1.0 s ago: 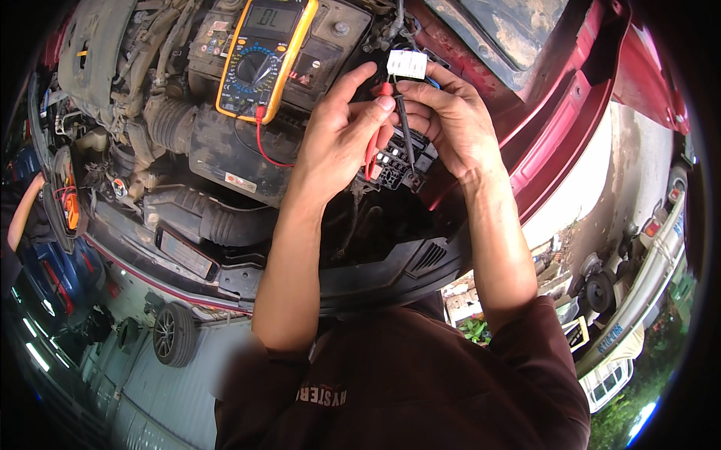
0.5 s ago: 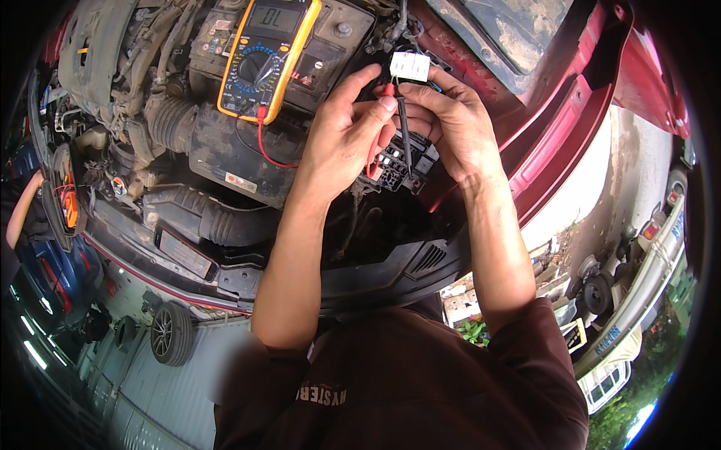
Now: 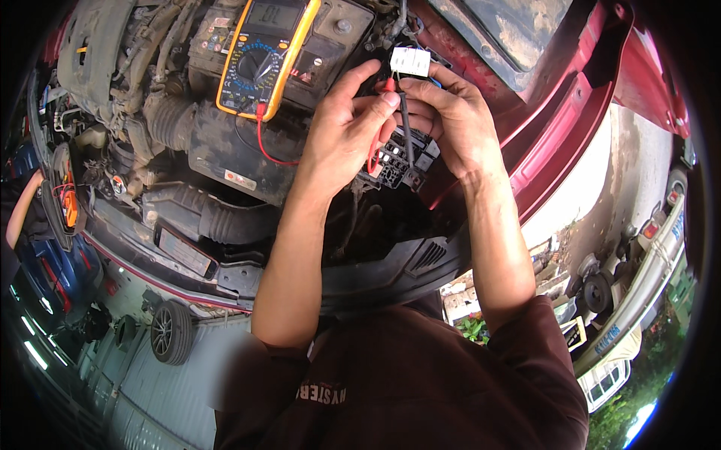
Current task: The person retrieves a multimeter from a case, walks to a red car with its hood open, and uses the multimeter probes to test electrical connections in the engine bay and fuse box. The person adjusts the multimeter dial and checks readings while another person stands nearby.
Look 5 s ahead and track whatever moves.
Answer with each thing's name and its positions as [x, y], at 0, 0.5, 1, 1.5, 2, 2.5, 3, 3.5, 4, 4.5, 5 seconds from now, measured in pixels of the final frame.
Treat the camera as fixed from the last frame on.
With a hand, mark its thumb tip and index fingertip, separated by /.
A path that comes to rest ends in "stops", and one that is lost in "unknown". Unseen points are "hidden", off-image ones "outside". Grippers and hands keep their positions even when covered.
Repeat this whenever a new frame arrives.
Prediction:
red multimeter probe: [389, 90] [296, 146] [368, 205] [369, 234] [240, 353] [161, 229] [147, 253] stops
black multimeter probe: [404, 112] [399, 158] hidden hidden hidden hidden hidden hidden hidden hidden hidden
dark zippered tool case: [64, 196] [64, 196] [64, 196] [64, 196] [64, 196] [64, 196] [64, 196] [64, 196] [69, 190] [53, 212] [65, 298]
white electrical connector: [410, 62] [405, 88] stops
left hand: [396, 96]/[382, 74] [298, 158]/[301, 139] [359, 227]/[339, 171] [353, 257]/[311, 203] [211, 324]/[193, 316] [224, 319]/[218, 306] [230, 330]/[232, 328] [173, 315]/[178, 315] [69, 237]/[76, 223] [68, 243]/[71, 228] [70, 296]/[69, 280]
right hand: [411, 80]/[400, 72] [405, 170]/[388, 148] [381, 191]/[374, 193] [380, 216]/[373, 215] [239, 344]/[211, 323] [147, 219]/[156, 194] [109, 253]/[107, 236] [39, 203]/[47, 188] [88, 121]/[115, 107] [47, 162]/[66, 155] [78, 296]/[80, 267]

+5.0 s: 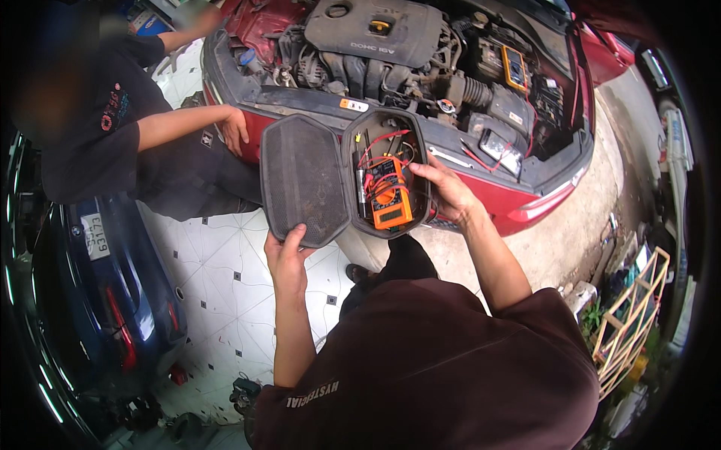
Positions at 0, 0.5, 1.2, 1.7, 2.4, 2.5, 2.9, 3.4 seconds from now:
dark zippered tool case: [360, 177] [452, 234] [526, 215] [453, 120] [350, 88] [340, 95] [356, 98] hidden
left hand: [301, 225]/[296, 210] [425, 279]/[419, 244] [492, 274]/[479, 250] [371, 336]/[359, 334] [324, 326]/[323, 325] [342, 326]/[342, 325] [385, 334]/[388, 333] [319, 322]/[321, 323]
right hand: [413, 165]/[404, 148] [476, 228]/[451, 224] [542, 224]/[523, 210] [487, 116]/[465, 112] [369, 65]/[361, 70] [356, 72]/[352, 78] [366, 76]/[365, 89] [336, 48]/[346, 41]

